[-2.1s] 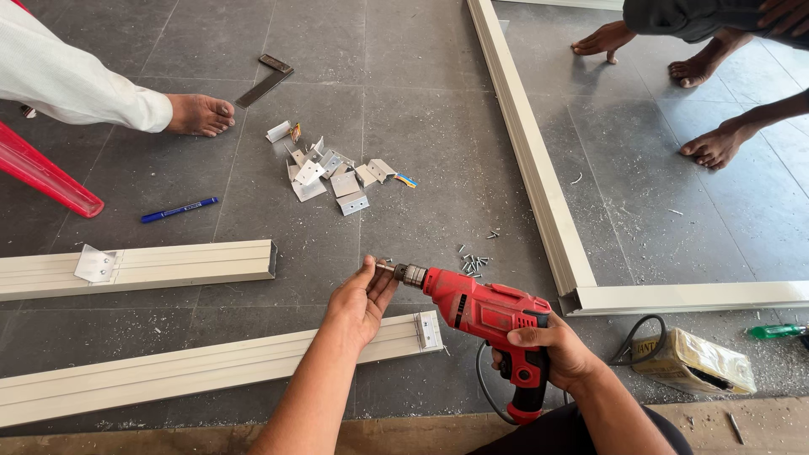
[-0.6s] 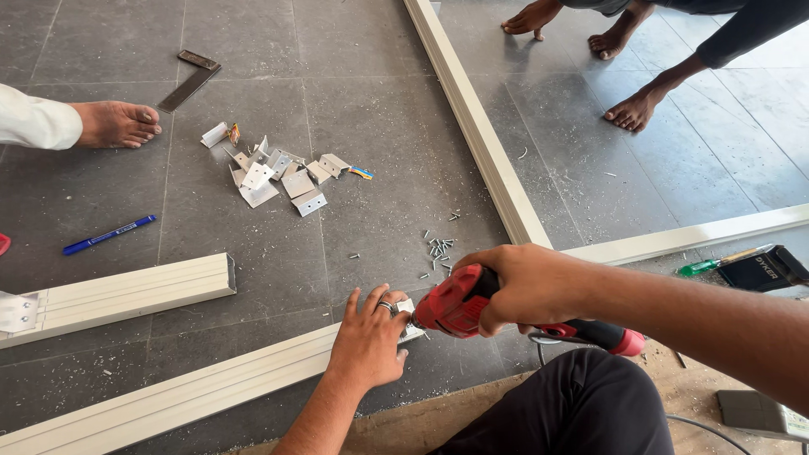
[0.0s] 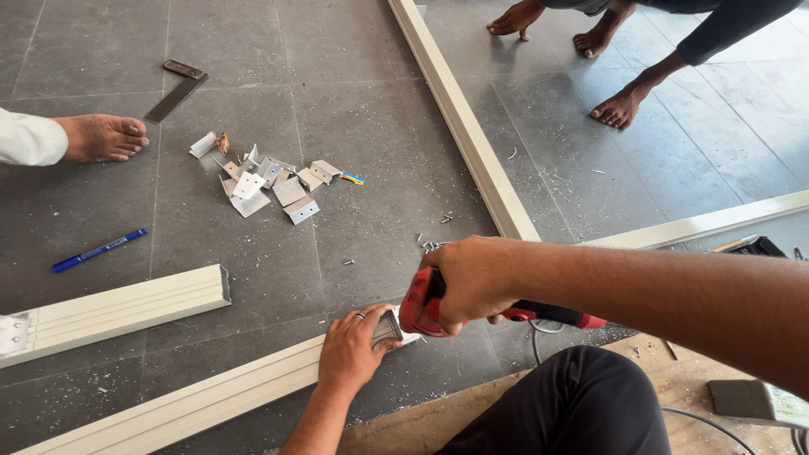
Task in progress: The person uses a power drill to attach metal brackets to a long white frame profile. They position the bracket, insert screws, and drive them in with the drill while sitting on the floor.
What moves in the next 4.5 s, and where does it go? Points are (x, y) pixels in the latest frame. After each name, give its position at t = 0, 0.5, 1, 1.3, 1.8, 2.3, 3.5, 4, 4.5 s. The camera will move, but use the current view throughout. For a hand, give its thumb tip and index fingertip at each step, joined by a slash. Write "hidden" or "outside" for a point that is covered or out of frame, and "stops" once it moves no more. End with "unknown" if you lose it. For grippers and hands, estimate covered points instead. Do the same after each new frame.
red power drill: (436, 301) (430, 304) (428, 315) (426, 315) (426, 313) (427, 315) (431, 315) (434, 323) (444, 327)
right hand: (464, 329)/(435, 286) (463, 335)/(434, 289) (472, 341)/(432, 293) (468, 341)/(425, 290) (472, 334)/(425, 291) (478, 327)/(424, 293) (476, 324)/(419, 301) (484, 328)/(422, 308) (490, 330)/(439, 313)

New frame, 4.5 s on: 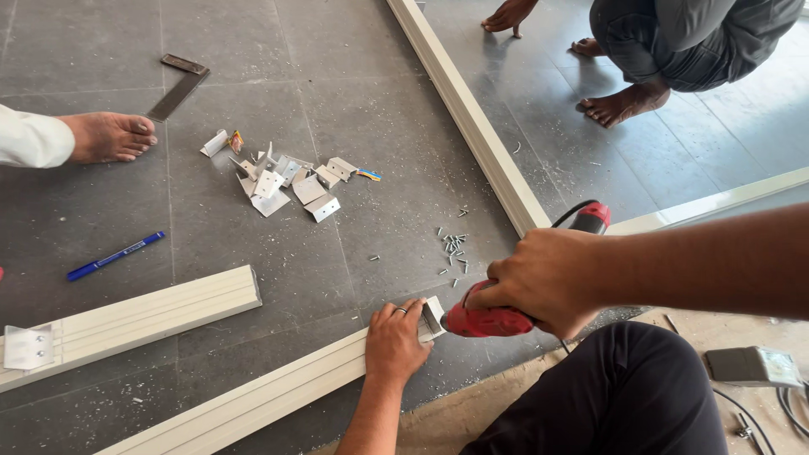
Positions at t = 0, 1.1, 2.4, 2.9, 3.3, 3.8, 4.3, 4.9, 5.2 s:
red power drill: (493, 316) (476, 302) (480, 295) (488, 291) (490, 291) (479, 282) stops
long white frame profile: (265, 389) (275, 393) (324, 412) stops
left hand: (428, 343)/(421, 298) (428, 346)/(418, 293) (450, 259)/(460, 266) (454, 251)/(464, 261) (457, 252)/(465, 260) (449, 239)/(457, 250) (447, 242)/(454, 256) (443, 253)/(452, 258) (442, 251)/(452, 256)
right hand: (540, 316)/(486, 303) (525, 323)/(482, 290) (530, 329)/(498, 287) (547, 311)/(500, 292) (552, 312)/(508, 296) (520, 313)/(495, 286) (507, 313)/(507, 291) (509, 313)/(499, 293) (512, 318)/(506, 299)

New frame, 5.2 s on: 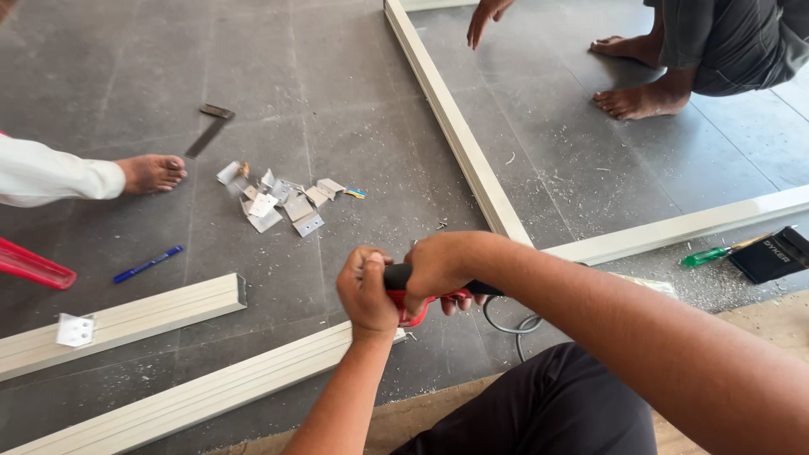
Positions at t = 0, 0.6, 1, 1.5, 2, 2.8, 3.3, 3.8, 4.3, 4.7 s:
red power drill: (402, 288) (548, 290) (588, 329) (576, 335) stops
long white frame profile: (209, 392) (277, 375) (311, 354) (284, 363) (235, 378) (89, 436) outside (140, 419) (304, 354) (287, 292)
left hand: (372, 257)/(386, 263) (330, 380)/(306, 326) (313, 380)/(297, 333) (239, 401)/(220, 354) (206, 410)/(189, 364) (186, 412)/(175, 365) (203, 416)/(186, 362) (209, 415)/(209, 361) (288, 393)/(279, 338) (275, 335)/(255, 283)
right hand: (412, 320)/(425, 303) (572, 297)/(569, 287) (620, 326)/(607, 345) (457, 308)/(461, 287) (362, 348)/(366, 308) (390, 337)/(392, 302) (404, 326)/(412, 284) (447, 315)/(445, 282) (548, 246)/(553, 222) (440, 315)/(442, 310)

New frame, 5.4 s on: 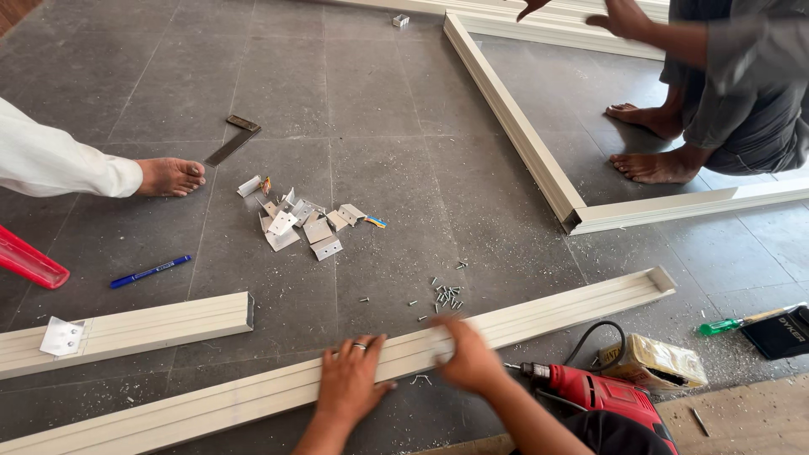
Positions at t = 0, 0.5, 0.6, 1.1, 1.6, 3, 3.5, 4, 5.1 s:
long white frame profile: (329, 378) (367, 363) (361, 364) (331, 387) (370, 373) (407, 360) stops
metal angle bracket with two holes: (326, 248) (326, 248) (326, 248) (326, 248) (362, 259) (435, 361) (432, 352) (422, 354) (419, 355)
left hand: (395, 388)/(379, 332) (239, 439)/(236, 371) (252, 421)/(266, 362) (289, 430)/(286, 371) (289, 423)/(286, 369) (428, 377)/(416, 350) (391, 393)/(373, 341) (382, 399)/(365, 345) (426, 382)/(404, 337)
right hand: (436, 356)/(431, 318) (521, 317)/(505, 293) (498, 314)/(480, 287) (317, 276)/(328, 244) (372, 252)/(366, 252) (438, 377)/(434, 333) (437, 371)/(424, 328) (428, 377)/(418, 329) (425, 380)/(419, 332)

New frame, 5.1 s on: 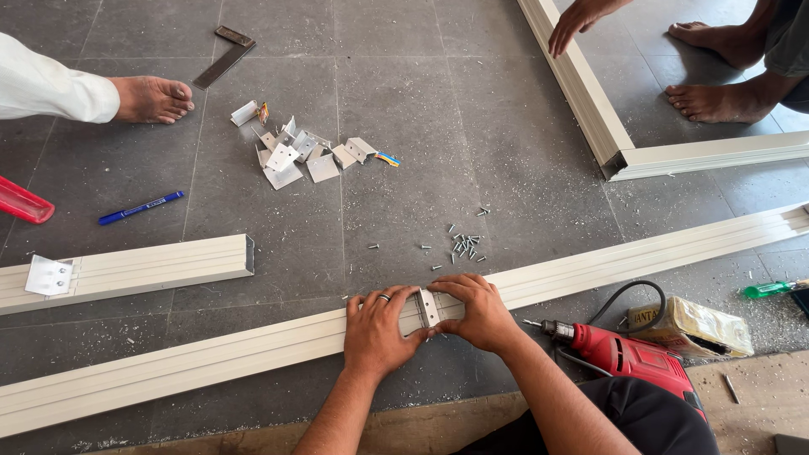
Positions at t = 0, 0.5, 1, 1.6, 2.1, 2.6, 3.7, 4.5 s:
right hand: (434, 335)/(429, 284) (435, 335)/(429, 285) (435, 336)/(430, 287) (444, 327)/(429, 287) (439, 331)/(430, 287) (452, 292)/(448, 263) (529, 323)/(522, 319) (501, 342)/(506, 326)

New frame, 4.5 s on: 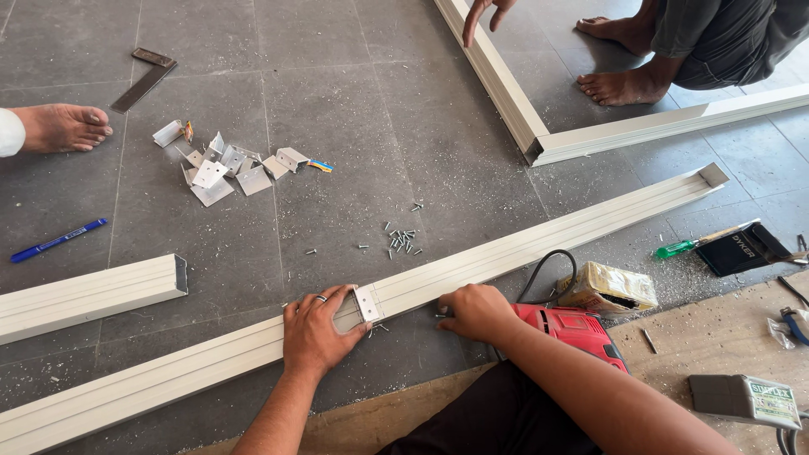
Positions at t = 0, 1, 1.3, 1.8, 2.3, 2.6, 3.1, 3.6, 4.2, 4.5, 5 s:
red power drill: (569, 331) (569, 331) (569, 331) (569, 331) (569, 331) (569, 331) (569, 331) (569, 331) (560, 325) (575, 326) (693, 196)
right hand: (442, 328)/(447, 312) (455, 309)/(449, 304) (456, 310)/(452, 308) (453, 315)/(454, 312) (460, 306)/(461, 310) (457, 312)/(458, 312) (462, 315)/(465, 310) (516, 279)/(519, 276) (601, 310)/(593, 341) (609, 308)/(598, 339) (707, 223)/(635, 240)

